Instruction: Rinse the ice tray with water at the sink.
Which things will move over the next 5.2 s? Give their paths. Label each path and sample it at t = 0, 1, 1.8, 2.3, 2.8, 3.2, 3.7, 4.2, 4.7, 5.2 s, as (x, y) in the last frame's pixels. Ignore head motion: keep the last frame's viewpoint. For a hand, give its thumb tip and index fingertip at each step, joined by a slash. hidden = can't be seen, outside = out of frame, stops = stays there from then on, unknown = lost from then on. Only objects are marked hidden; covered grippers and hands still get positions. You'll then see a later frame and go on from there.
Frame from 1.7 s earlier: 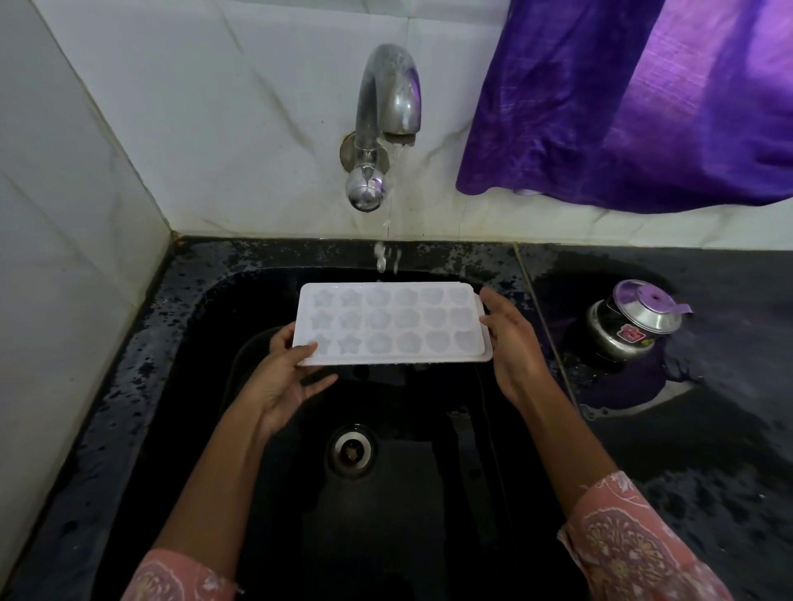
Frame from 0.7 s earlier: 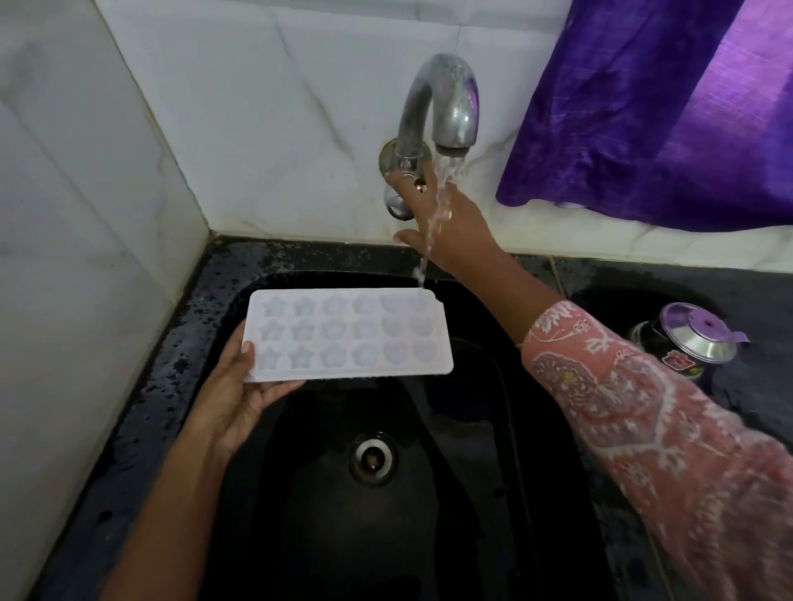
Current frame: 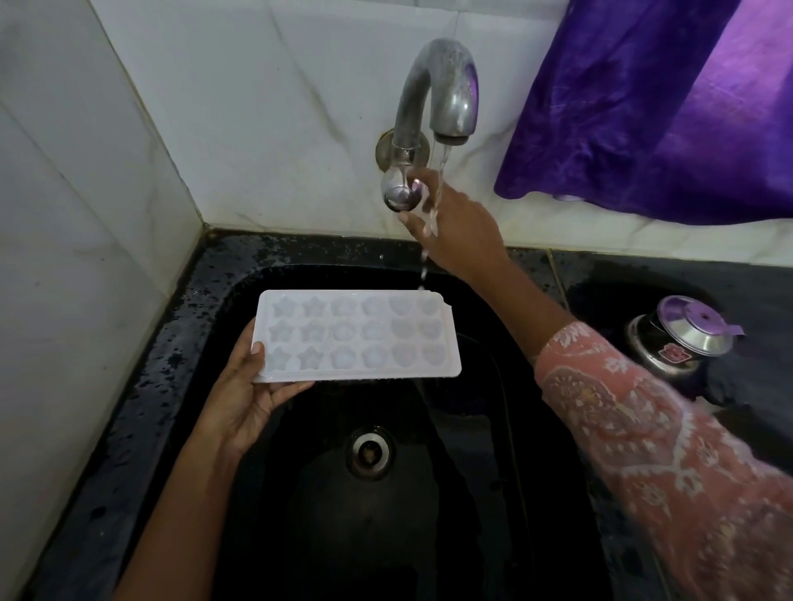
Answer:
white ice cube tray: (357, 335) (383, 344) (379, 341) (378, 342) (381, 344) (386, 339) stops
left hand: (265, 338)/(274, 312) (290, 346)/(293, 311) (284, 346)/(283, 314) (280, 345)/(279, 313) (285, 348)/(283, 317) (288, 342)/(286, 312) (285, 344)/(284, 311) (286, 344)/(283, 313) (295, 341)/(290, 311) (293, 344)/(289, 314)
right hand: (408, 217)/(417, 181) (441, 338)/(449, 308) (443, 330)/(452, 311) (445, 331)/(450, 321) (443, 331)/(449, 314) (428, 322)/(430, 303) (431, 325)/(435, 310) (424, 322)/(429, 309) (402, 318)/(401, 304) (406, 322)/(410, 312)

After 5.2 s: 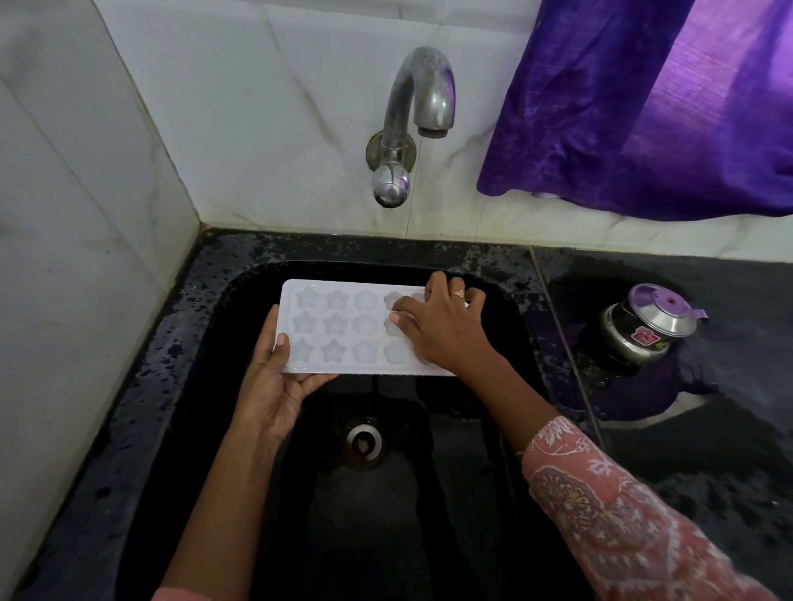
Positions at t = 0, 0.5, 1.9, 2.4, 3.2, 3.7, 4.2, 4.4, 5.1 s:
left hand: (290, 330)/(285, 303) (291, 334)/(286, 307) (295, 335)/(289, 310) (304, 335)/(298, 308) (303, 336)/(300, 310) (302, 331)/(296, 305) (303, 336)/(296, 307) (305, 336)/(298, 307) (283, 331)/(277, 303)
right hand: (396, 309)/(400, 301) (394, 311)/(394, 303) (366, 316)/(368, 302) (349, 312)/(347, 291) (340, 309)/(348, 293) (339, 302)/(335, 280) (312, 310)/(315, 294) (316, 306)/(323, 296) (423, 293)/(407, 275)

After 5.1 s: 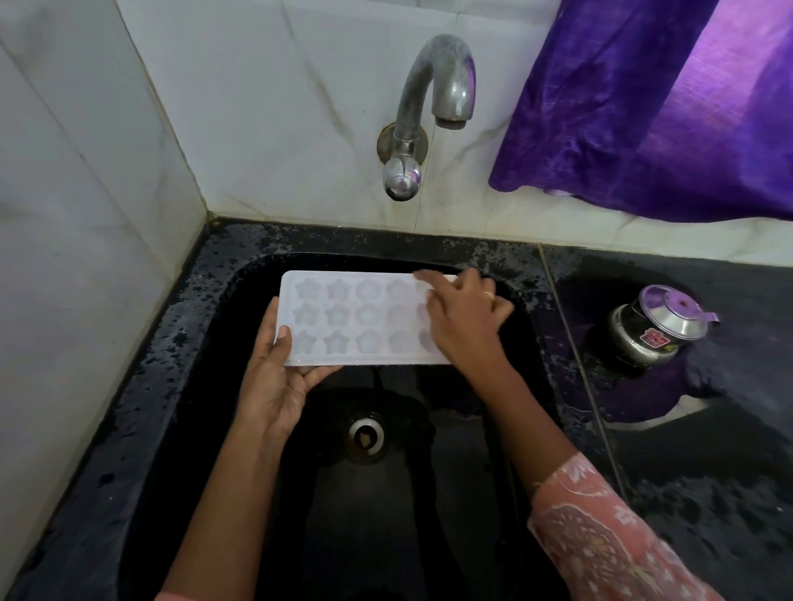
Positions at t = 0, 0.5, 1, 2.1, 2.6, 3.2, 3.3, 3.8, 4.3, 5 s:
right hand: (431, 289)/(416, 270) (452, 316)/(441, 303) (450, 315)/(445, 305) (421, 320)/(420, 311) (418, 318)/(421, 309) (408, 316)/(404, 300) (404, 319)/(400, 301) (405, 317)/(405, 306) (398, 321)/(400, 301) (381, 324)/(386, 312)

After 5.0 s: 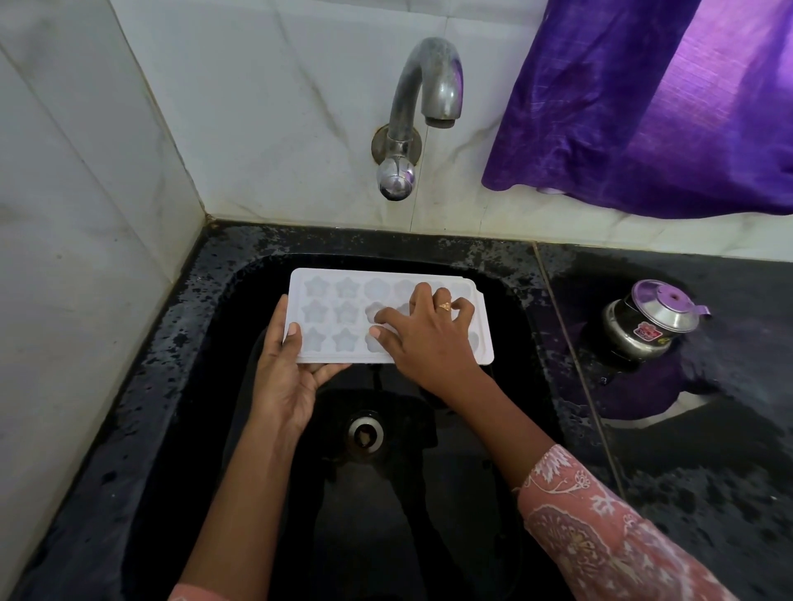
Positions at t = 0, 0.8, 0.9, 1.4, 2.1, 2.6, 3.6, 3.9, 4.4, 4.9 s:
left hand: (299, 319)/(292, 295) (303, 321)/(296, 294) (304, 322)/(296, 294) (307, 321)/(301, 295) (309, 321)/(303, 295) (307, 321)/(301, 294) (303, 323)/(296, 297) (290, 321)/(283, 295) (284, 324)/(280, 299) (280, 319)/(277, 295)
right hand: (377, 321)/(383, 310) (349, 322)/(350, 300) (348, 322)/(350, 301) (351, 324)/(360, 311) (353, 324)/(360, 316) (354, 319)/(335, 299) (336, 320)/(311, 300) (446, 319)/(400, 287) (499, 350)/(454, 326) (493, 352)/(456, 327)

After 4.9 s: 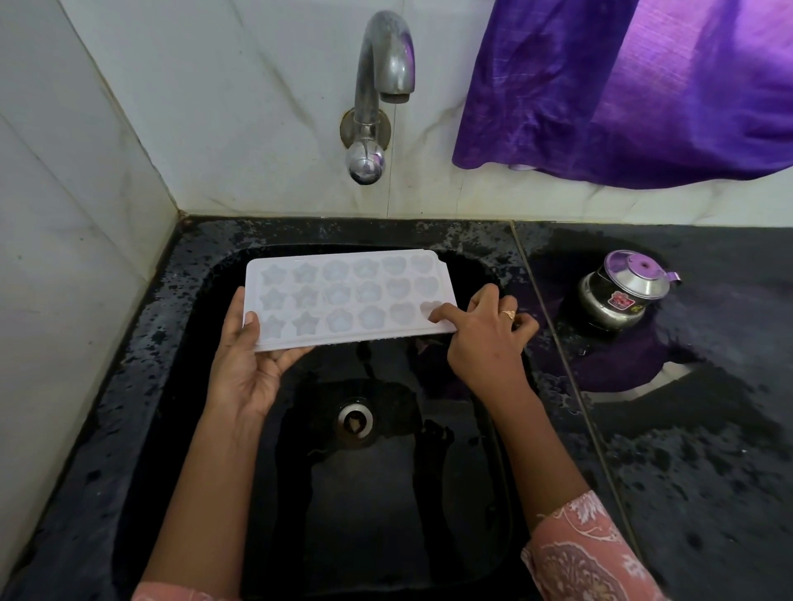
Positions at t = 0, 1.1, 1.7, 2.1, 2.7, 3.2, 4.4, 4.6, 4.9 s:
white ice cube tray: (352, 299) (353, 300) (357, 304) (352, 301) (361, 303) (364, 305) (367, 301) stops
left hand: (256, 310)/(253, 286) (256, 313)/(252, 287) (262, 312)/(256, 288) (256, 311)/(251, 289) (265, 313)/(259, 289) (269, 314)/(261, 290) (273, 310)/(266, 286) (275, 311)/(268, 287) (279, 310)/(272, 286)
right hand: (471, 329)/(434, 307) (438, 339)/(400, 305) (441, 339)/(403, 307) (441, 338)/(405, 308) (418, 344)/(375, 312) (417, 343)/(380, 311) (384, 340)/(349, 312) (386, 342)/(351, 314) (389, 336)/(348, 302)

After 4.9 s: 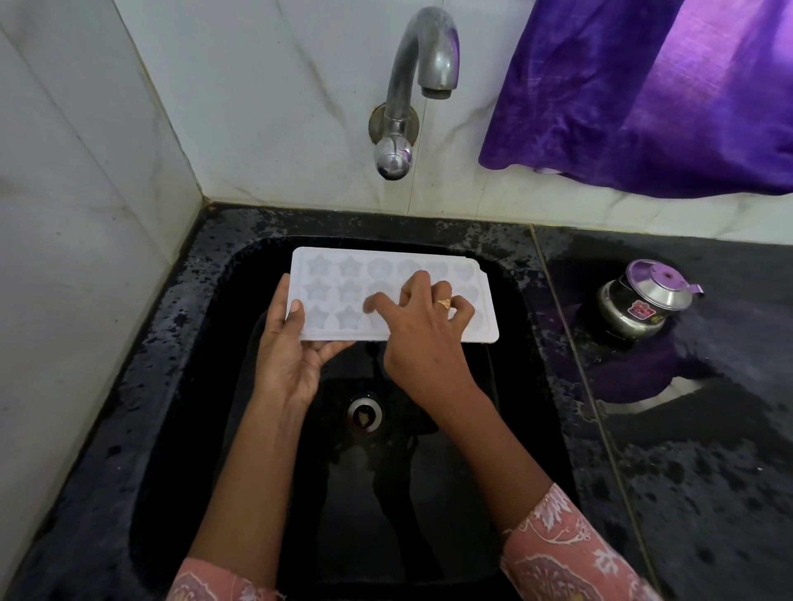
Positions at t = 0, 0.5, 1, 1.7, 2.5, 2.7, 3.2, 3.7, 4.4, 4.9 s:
white ice cube tray: (393, 295) (392, 297) (391, 294) (395, 294) (395, 294) (389, 294) (391, 305) (388, 323) (403, 350) (444, 370)
left hand: (302, 299)/(295, 275) (300, 301)/(293, 277) (298, 301)/(293, 276) (302, 303)/(314, 285) (299, 302)/(293, 274) (295, 301)/(289, 275) (299, 312)/(305, 291) (297, 337)/(292, 320) (312, 356)/(299, 354) (332, 370)/(358, 362)
right hand: (410, 331)/(371, 294) (380, 333)/(341, 308) (369, 327)/(341, 304) (342, 326)/(311, 306) (350, 328)/(314, 300) (412, 296)/(400, 250) (484, 321)/(478, 303) (481, 336)/(484, 314) (499, 352)/(505, 349) (535, 366)/(535, 340)

